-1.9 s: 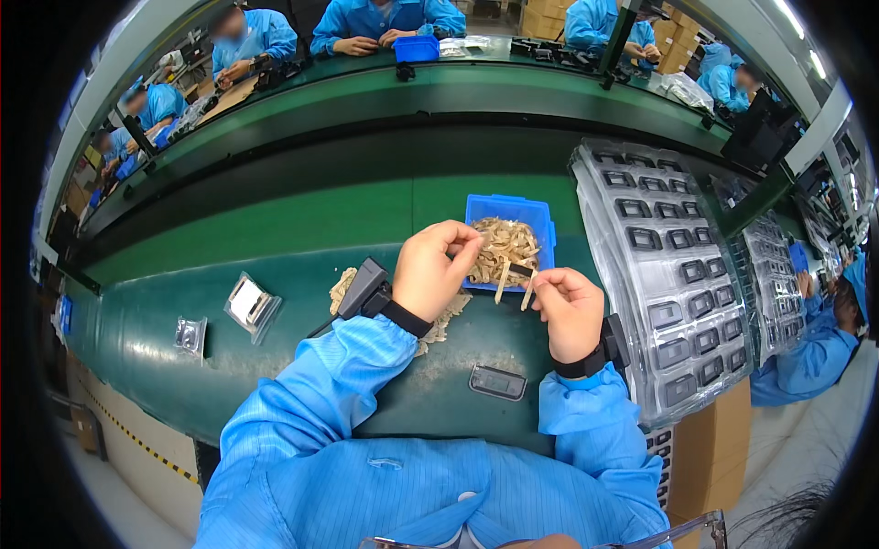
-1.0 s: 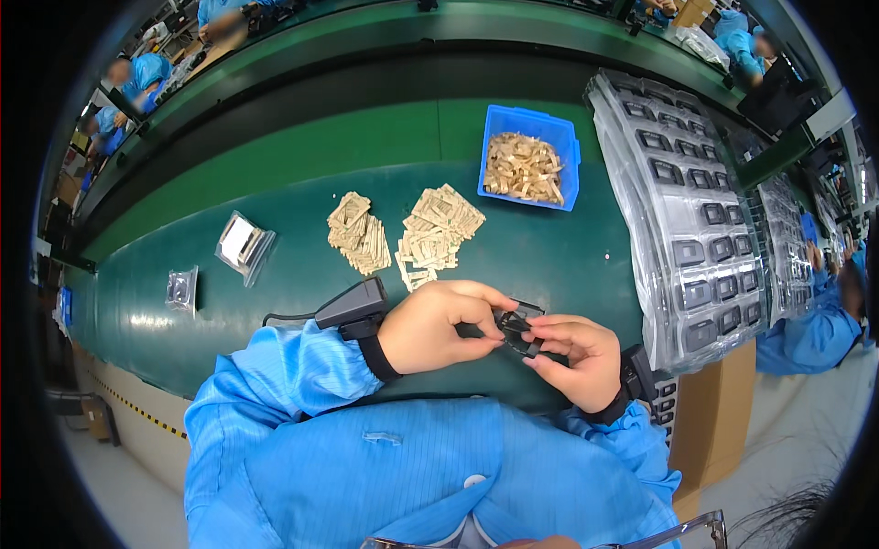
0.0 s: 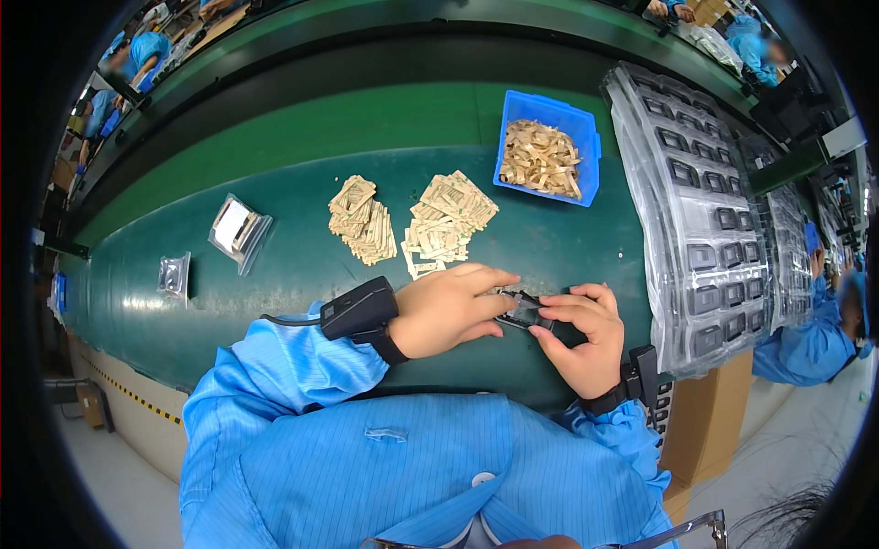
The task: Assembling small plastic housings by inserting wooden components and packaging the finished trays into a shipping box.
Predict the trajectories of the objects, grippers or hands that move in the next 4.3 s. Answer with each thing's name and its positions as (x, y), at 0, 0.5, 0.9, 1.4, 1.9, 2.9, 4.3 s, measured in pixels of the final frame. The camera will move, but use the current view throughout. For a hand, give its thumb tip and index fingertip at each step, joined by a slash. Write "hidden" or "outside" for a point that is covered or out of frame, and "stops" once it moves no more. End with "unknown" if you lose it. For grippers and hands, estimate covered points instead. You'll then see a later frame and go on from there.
black plastic housing: (523, 310) (526, 313) (525, 314) (522, 317) (517, 319) (563, 204) (567, 199)
left hand: (495, 335)/(514, 301) (496, 331)/(512, 303) (495, 330)/(507, 309) (516, 300)/(522, 272) (514, 289)/(522, 275) (544, 184)/(546, 171) (525, 157)/(530, 141)
right hand: (540, 330)/(547, 314) (535, 334)/(542, 309) (534, 336)/(540, 310) (544, 306)/(552, 289) (537, 297)/(544, 293) (582, 195)/(574, 184) (602, 200)/(587, 192)

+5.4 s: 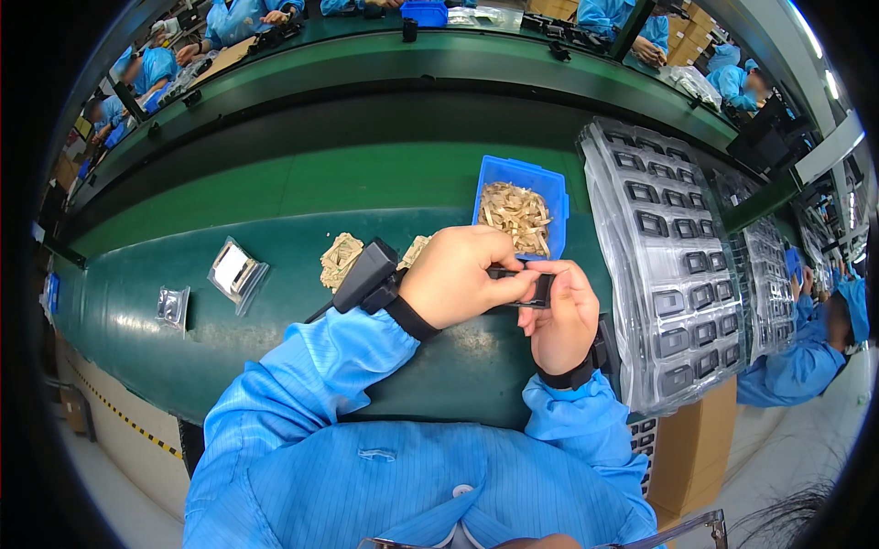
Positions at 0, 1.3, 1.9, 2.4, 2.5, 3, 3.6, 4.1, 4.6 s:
black plastic housing: (526, 288) (529, 246) (528, 236) (548, 251) (549, 256) (539, 270) (546, 281) (531, 306) (669, 253)
left hand: (525, 272)/(518, 265) (517, 268)/(523, 253) (516, 279)/(520, 267) (475, 219)/(476, 211) (479, 224)/(483, 213) (524, 265)/(535, 245) (528, 267)/(537, 259) (537, 289)/(512, 285) (545, 362)/(545, 355)
right hand: (567, 271)/(539, 264) (522, 285)/(536, 243) (530, 283)/(532, 252) (548, 272)/(559, 248) (555, 265)/(562, 247) (553, 266)/(545, 255) (584, 260)/(556, 257) (560, 281)/(544, 271) (686, 245)/(695, 252)

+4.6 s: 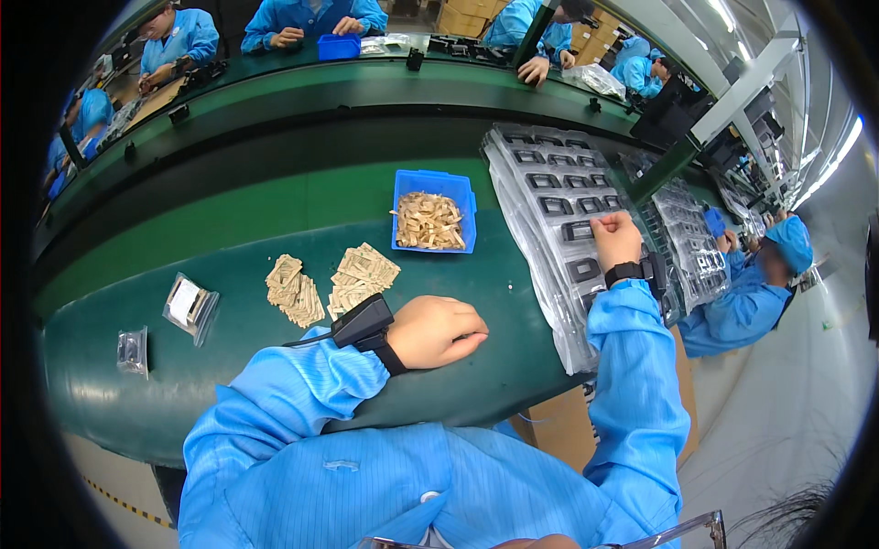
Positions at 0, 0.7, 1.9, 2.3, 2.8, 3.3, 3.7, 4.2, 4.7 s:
black plastic housing: (582, 269) (584, 281) (438, 338) stops
black adhesive frame with tan backing: hidden hidden (436, 252) (448, 253) (453, 248) (442, 239) (444, 236) (448, 238) (470, 237)
left hand: (479, 340)/(478, 335) (346, 277)/(356, 265) (429, 273)/(430, 257) (410, 221)/(408, 216) (423, 277)/(430, 261) (428, 259)/(428, 257) (425, 258)/(426, 259) (423, 262)/(423, 263) (408, 226)/(408, 219)
right hand: (594, 220)/(604, 224) (589, 272)/(589, 278) (439, 258)/(431, 261) (463, 245)/(456, 253) (473, 238)/(464, 248) (444, 262)/(442, 245) (450, 262)/(443, 247) (452, 263)/(444, 250) (479, 236)/(477, 228)

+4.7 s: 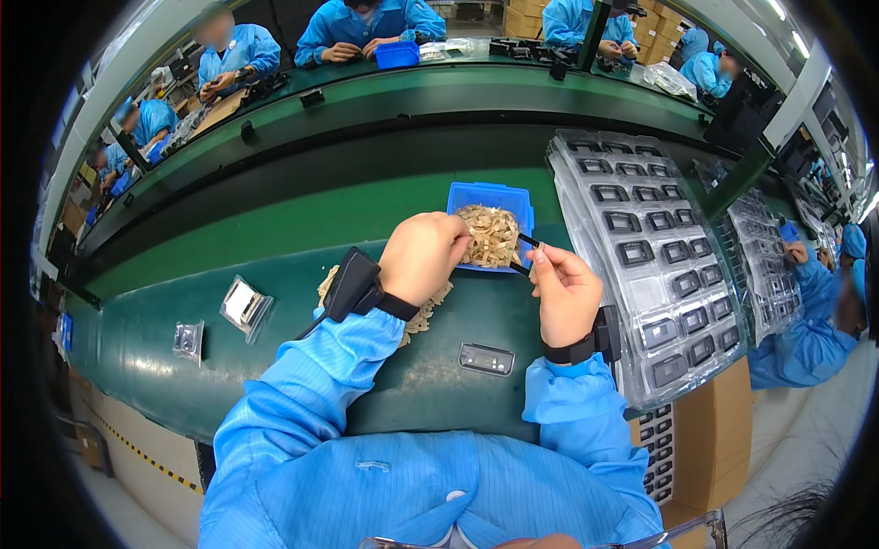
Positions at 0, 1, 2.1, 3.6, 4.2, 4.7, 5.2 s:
black plastic housing: (486, 358) (486, 358) (488, 362) (486, 363) (484, 335) (477, 251) (504, 261)
black adhesive frame with tan backing: (526, 255) (485, 361) (488, 361) hidden hidden hidden hidden
left hand: (461, 242)/(461, 235) (469, 376)/(478, 346) (463, 375)/(474, 357) (479, 353)/(495, 333) (479, 328)/(489, 322) (472, 239)/(480, 231) (484, 248)/(483, 241)
right hand: (535, 255)/(534, 245) (497, 382)/(504, 349) (498, 385)/(505, 354) (500, 367)/(509, 349) (499, 337)/(506, 325) (498, 246)/(497, 236) (503, 286)/(512, 264)

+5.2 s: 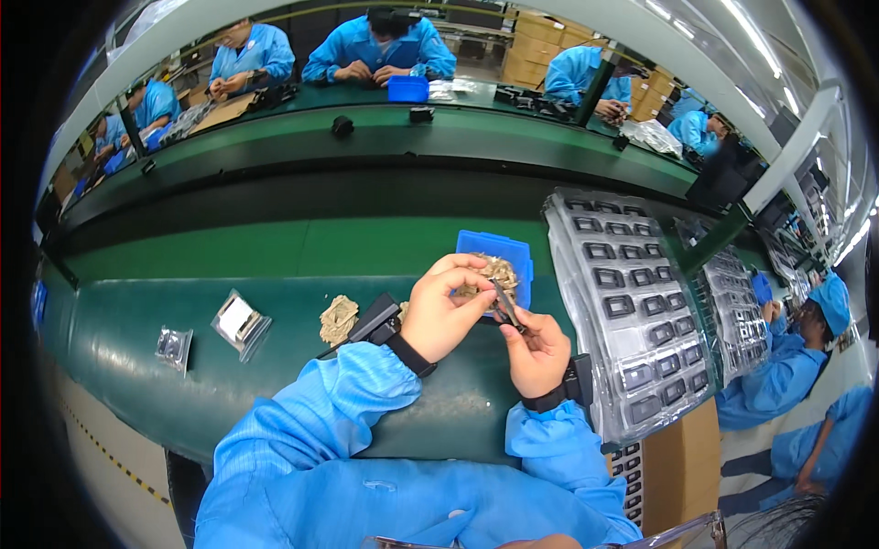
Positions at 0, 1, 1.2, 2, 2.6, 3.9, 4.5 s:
black plastic housing: (505, 307) (513, 330) (512, 333) (506, 341) (508, 325) (513, 323) (523, 312)
left hand: (489, 294)/(489, 288) (509, 319)/(517, 306) (507, 320)/(516, 310) (507, 327)/(488, 323) (507, 310)/(508, 303) (506, 328)/(501, 322) (462, 287)/(473, 267)
right hand: (501, 330)/(511, 311) (525, 323)/(521, 313) (525, 325)/(520, 314) (541, 318)/(506, 319) (525, 318)/(521, 308) (514, 338)/(511, 314) (545, 312)/(537, 299)

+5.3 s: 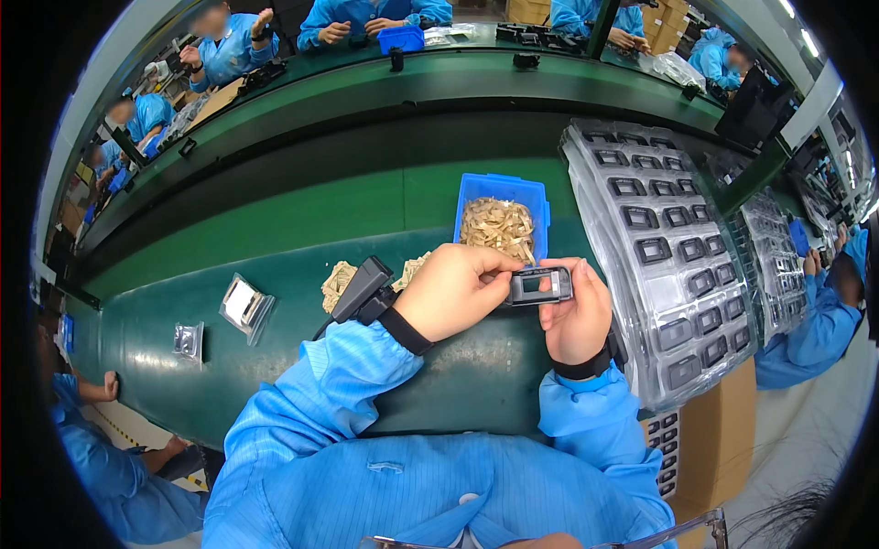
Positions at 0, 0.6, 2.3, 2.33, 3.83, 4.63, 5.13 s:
black plastic housing: (540, 285) (522, 296) (664, 293) stops
black plastic housing: (674, 332) (674, 332) (676, 339) (676, 340) (497, 371) stops
black adhesive frame with tan backing: hidden hidden hidden hidden (501, 263) (520, 251) (522, 253)
left hand: (509, 278)/(517, 268) (514, 281)/(492, 285) (417, 272)/(411, 255) (418, 275)/(412, 255) (493, 279)/(490, 264) (489, 275)/(496, 257) (491, 278)/(496, 261)
right hand: (579, 262)/(545, 262) (545, 270)/(521, 269) (677, 333)/(684, 328) (682, 329)/(689, 327) (504, 271)/(504, 267) (526, 245)/(526, 253) (534, 243)/(532, 256)

